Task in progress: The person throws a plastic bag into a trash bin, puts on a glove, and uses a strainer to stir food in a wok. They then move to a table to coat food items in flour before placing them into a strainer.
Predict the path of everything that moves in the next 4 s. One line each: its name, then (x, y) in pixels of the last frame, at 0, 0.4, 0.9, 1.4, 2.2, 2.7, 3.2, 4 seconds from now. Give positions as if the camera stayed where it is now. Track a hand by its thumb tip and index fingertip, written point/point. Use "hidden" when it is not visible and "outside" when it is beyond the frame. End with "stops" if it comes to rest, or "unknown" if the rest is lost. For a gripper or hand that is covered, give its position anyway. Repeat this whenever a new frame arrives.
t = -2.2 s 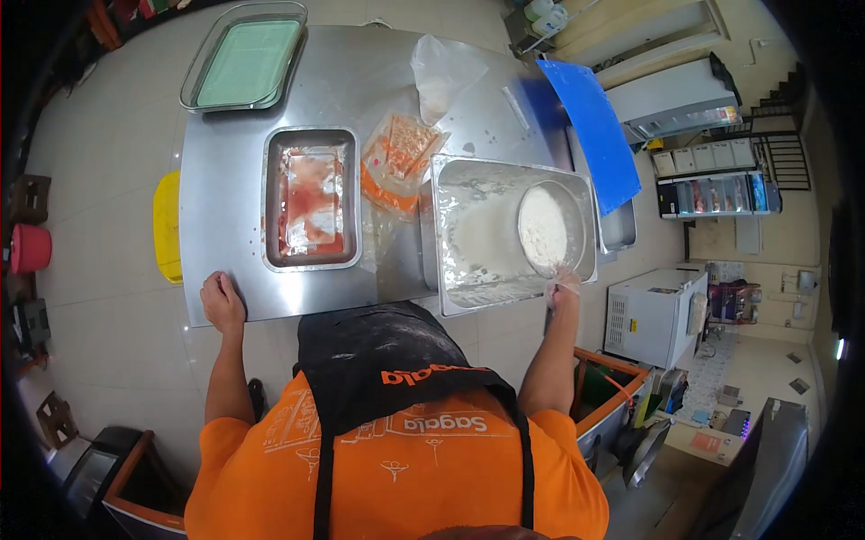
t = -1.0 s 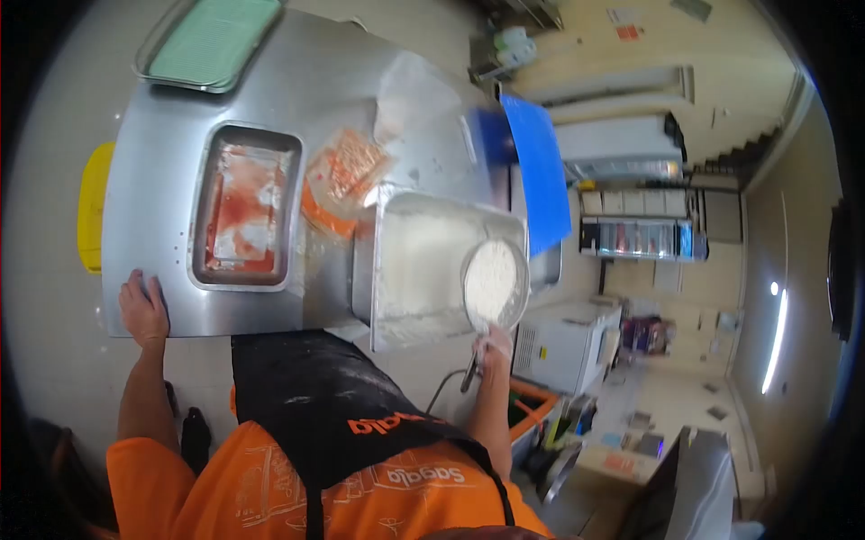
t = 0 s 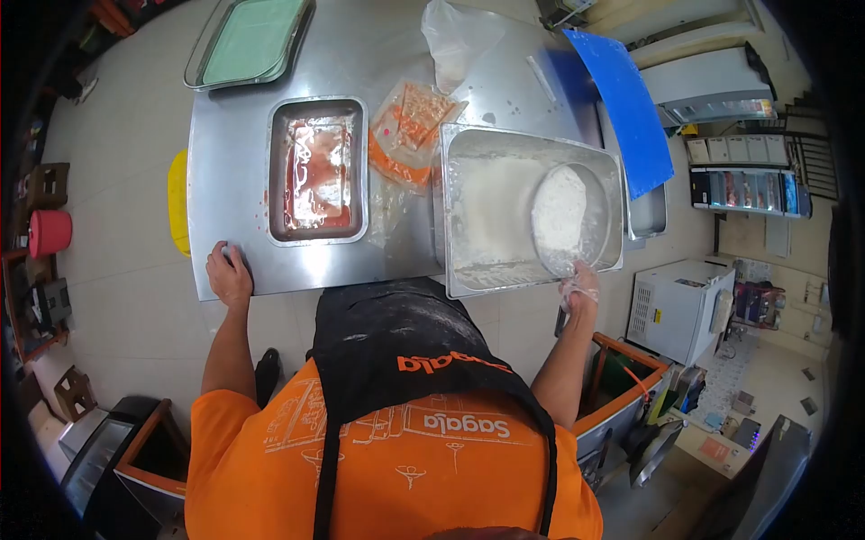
round metal mesh strainer with black handle: (569, 219) (584, 213) (587, 214) (584, 218) (581, 215) (573, 217) (569, 221) (577, 219)

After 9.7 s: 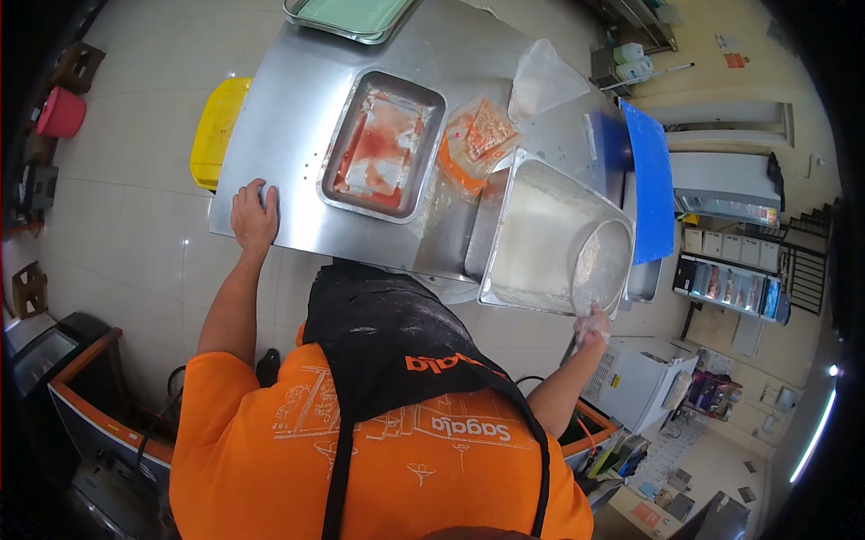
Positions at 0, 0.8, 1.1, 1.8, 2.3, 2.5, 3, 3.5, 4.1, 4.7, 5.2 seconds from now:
left hand: (272, 189)/(262, 183) (273, 189)/(263, 182) (274, 189)/(263, 182) (274, 188)/(263, 182) (271, 192)/(261, 186) (272, 185)/(268, 185) (403, 219)/(393, 213) (534, 448)/(541, 434) (499, 315)/(482, 301) (258, 195)/(248, 176) (257, 196)/(246, 179)

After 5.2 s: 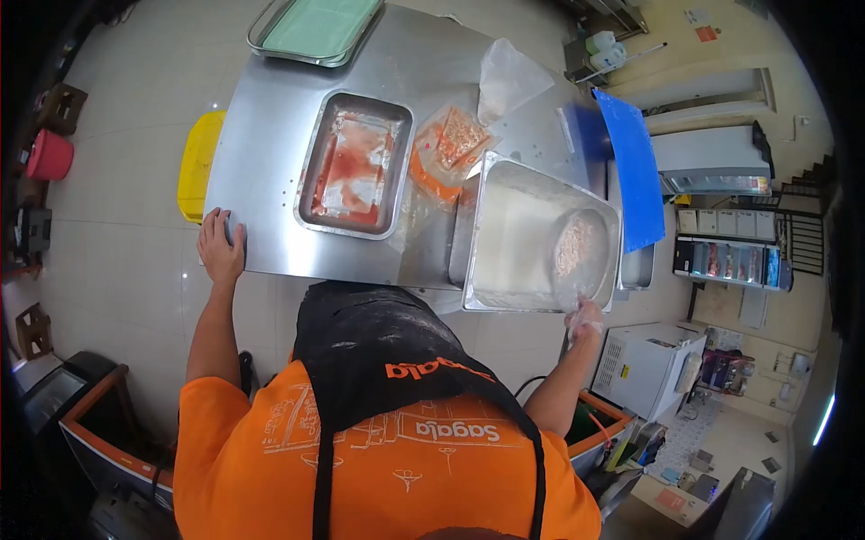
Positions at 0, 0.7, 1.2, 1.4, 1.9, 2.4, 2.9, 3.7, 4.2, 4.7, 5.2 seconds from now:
round metal mesh strainer with black handle: (581, 256) (584, 258) (580, 256) (591, 259) (591, 258) (591, 253) (576, 258) (557, 261) (563, 259) (575, 259) (588, 257)

